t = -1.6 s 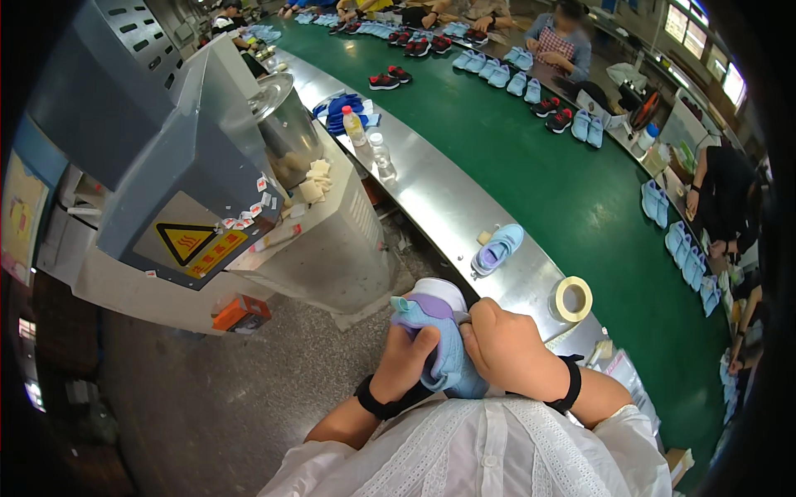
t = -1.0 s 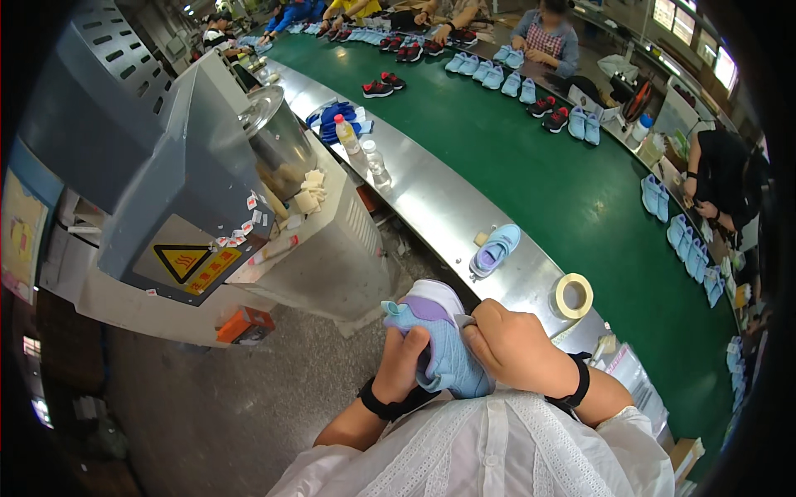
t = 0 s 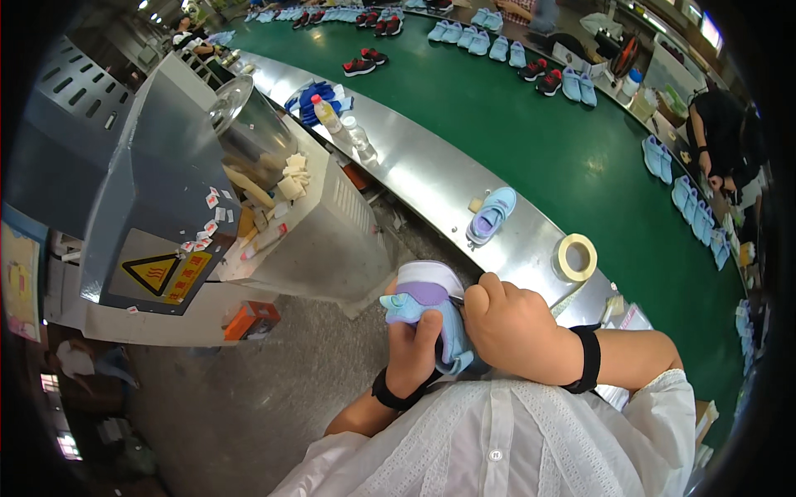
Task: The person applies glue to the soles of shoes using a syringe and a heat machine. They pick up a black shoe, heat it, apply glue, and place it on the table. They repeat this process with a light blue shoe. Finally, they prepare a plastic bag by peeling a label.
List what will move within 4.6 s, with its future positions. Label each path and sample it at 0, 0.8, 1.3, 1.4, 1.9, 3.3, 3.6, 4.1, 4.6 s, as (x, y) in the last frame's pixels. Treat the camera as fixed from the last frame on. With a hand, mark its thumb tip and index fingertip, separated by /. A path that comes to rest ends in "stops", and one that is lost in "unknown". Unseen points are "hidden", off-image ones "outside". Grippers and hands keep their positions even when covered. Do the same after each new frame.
light blue shoe: (432, 316) (447, 322) (493, 311) (504, 313) (525, 319) (522, 324) (524, 319) (517, 319) (511, 317)
metal scraper knife: (456, 301) (468, 303) (549, 298) (556, 293) (566, 283) (568, 290) (558, 297) (548, 297) (537, 297)
left hand: (432, 312)/(420, 283) (425, 312)/(439, 291) (473, 299)/(479, 281) (487, 297)/(491, 283) (518, 293)/(517, 288) (525, 311)/(513, 284) (537, 320)/(510, 271) (533, 325)/(504, 274) (528, 322)/(499, 276)
right hand: (476, 312)/(485, 310) (473, 316)/(489, 307) (533, 311)/(543, 299) (540, 306)/(547, 294) (551, 298)/(549, 286) (557, 304)/(561, 290) (559, 311)/(568, 304) (550, 311)/(561, 304) (539, 316)/(552, 309)

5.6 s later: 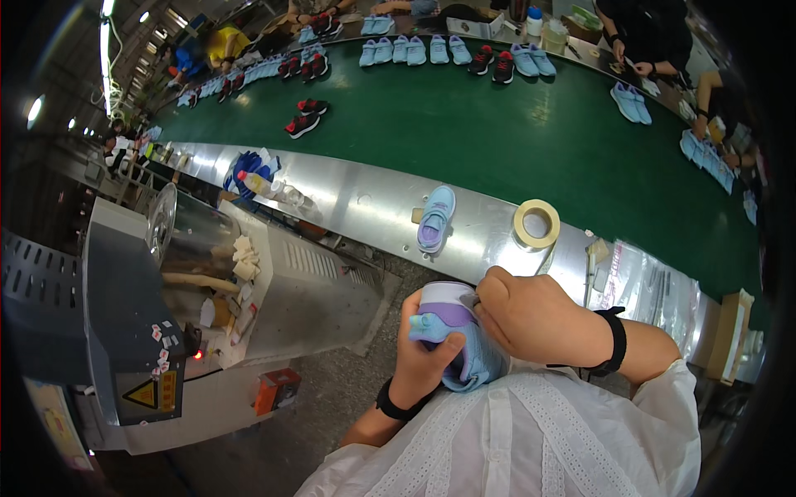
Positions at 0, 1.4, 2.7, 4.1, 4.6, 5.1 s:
light blue shoe: (455, 335) (323, 352) (250, 345) (392, 379) (402, 373) (404, 372)
metal scraper knife: hidden (508, 319) (495, 326) (414, 349) (422, 347) (420, 345)
left hand: (464, 335)/(434, 291) (263, 359)/(290, 329) (209, 352)/(212, 326) (371, 395)/(369, 328) (381, 387)/(378, 325) (384, 384)/(381, 327)
right hand: (482, 315)/(496, 301) (483, 286)/(491, 299) (465, 290)/(473, 301) (416, 362)/(425, 350) (425, 360)/(437, 350) (426, 358)/(437, 346)

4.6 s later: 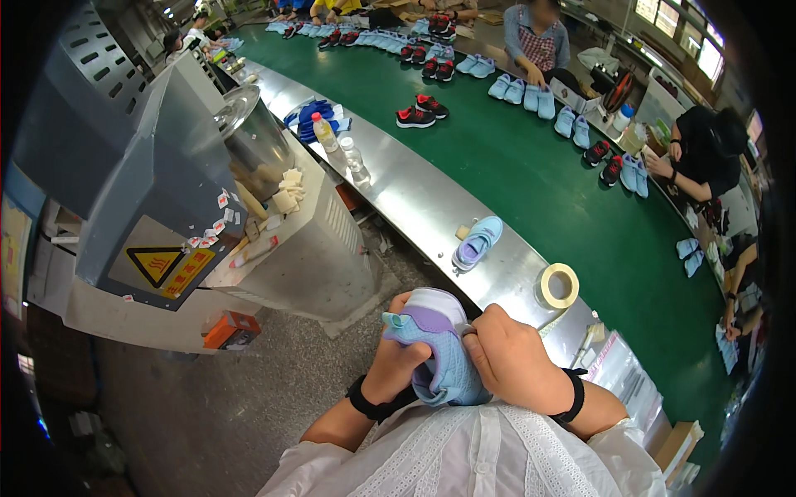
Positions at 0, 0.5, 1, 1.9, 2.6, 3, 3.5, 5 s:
left hand: (426, 349)/(424, 296) (428, 348)/(424, 300) (428, 343)/(429, 302) (439, 333)/(422, 299) (408, 334)/(431, 313) (445, 355)/(426, 301) (460, 347)/(425, 298) (461, 345)/(427, 305)
right hand: (465, 343)/(480, 337) (465, 341)/(480, 334) (471, 341)/(486, 336) (476, 350)/(481, 338) (484, 336)/(498, 333) (471, 336)/(490, 334) (466, 334)/(483, 332) (476, 339)/(484, 330)

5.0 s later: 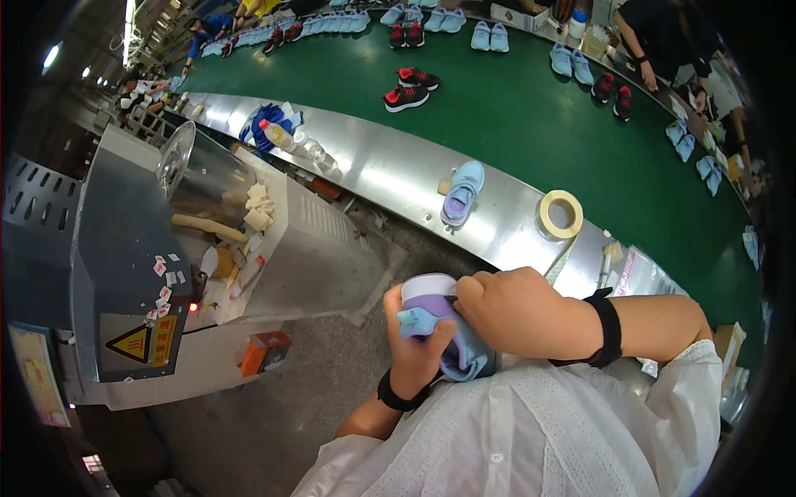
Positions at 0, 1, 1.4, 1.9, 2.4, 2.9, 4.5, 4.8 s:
light blue shoe: (443, 326) (429, 335) (430, 337) (408, 336) (404, 334) (400, 336) (448, 307) (448, 302)
metal scraper knife: hidden (446, 310) (468, 304) (495, 296) (484, 295) (431, 314) (531, 251) (531, 251)
glue syringe: (604, 270) (604, 270) (604, 270) (604, 270) (604, 270) (604, 270) (587, 283) (591, 278)
left hand: (455, 326)/(414, 288) (434, 343)/(403, 292) (447, 342)/(402, 300) (372, 334)/(386, 296) (368, 332)/(386, 300) (380, 337)/(386, 294) (422, 283)/(428, 273) (410, 276)/(426, 268)
right hand: (473, 312)/(478, 301) (458, 321)/(475, 313) (468, 330)/(473, 316) (471, 273)/(486, 282) (471, 282)/(484, 295) (436, 326)/(452, 316) (593, 279)/(603, 270) (591, 283)/(605, 266)

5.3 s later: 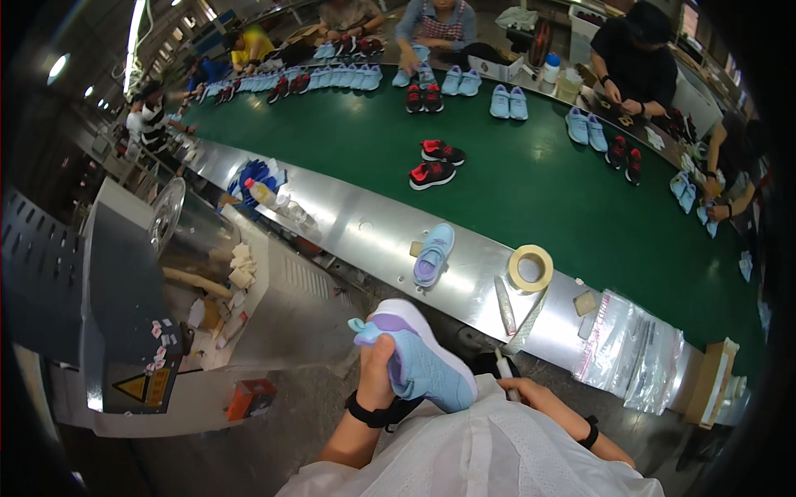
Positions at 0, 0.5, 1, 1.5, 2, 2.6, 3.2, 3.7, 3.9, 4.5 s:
light blue shoe: (415, 357) (397, 372) (388, 382) (391, 385) (385, 380) (383, 377) (386, 372) (387, 368) (390, 365) (438, 320)
glue syringe: (506, 373) (478, 359) (455, 371) (456, 372) (453, 371) (457, 373) (461, 374) (463, 371) (465, 369) (572, 303)
left hand: (377, 335)/(399, 319) (384, 360)/(384, 322) (387, 378)/(375, 332) (395, 380)/(380, 334) (387, 377)/(372, 332) (378, 372)/(369, 329) (377, 366)/(372, 326) (375, 358)/(376, 324) (378, 355)/(378, 321) (391, 293)/(418, 298)
right hand: (509, 404)/(502, 382) (515, 413)/(493, 383) (500, 444)/(487, 402) (489, 454)/(488, 406) (486, 456)/(490, 407) (489, 453)/(493, 407) (491, 451)/(497, 407) (491, 447)/(498, 404) (494, 445)/(500, 402) (576, 331)/(571, 331)

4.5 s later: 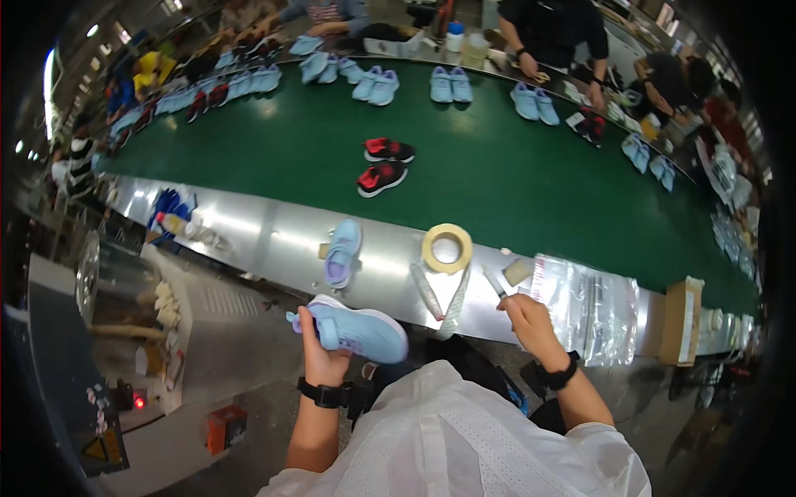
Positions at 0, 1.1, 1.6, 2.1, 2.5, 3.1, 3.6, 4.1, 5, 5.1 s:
light blue shoe: (353, 331) (378, 269) (276, 225) (270, 227) stops
light blue shoe: (342, 252) (345, 249) (244, 219) stops
black and red shoe: (388, 152) (388, 152) (398, 165) (279, 222) (278, 230) (311, 226) (326, 230) (358, 224) (355, 315) (330, 330)
black and red shoe: (382, 179) (387, 181) (399, 196) (355, 254) (371, 281) hidden hidden hidden (363, 278) (363, 278)
left hand: (302, 310)/(331, 309) (358, 305)/(356, 290) (273, 245)/(262, 234) (291, 243)/(303, 234) (286, 268)/(303, 251) (310, 279)/(335, 240) (338, 232)/(312, 196) (363, 230)/(331, 194) (325, 311)/(332, 289) (298, 327)/(308, 305)
right hand: (507, 313)/(502, 313) (406, 191)/(404, 175) (396, 188)/(398, 180) (353, 250)/(349, 245) (367, 284)/(362, 281) (336, 227)/(331, 214) (363, 229)/(362, 213) (413, 219)/(416, 217) (423, 289)/(430, 279) (416, 298)/(421, 283)

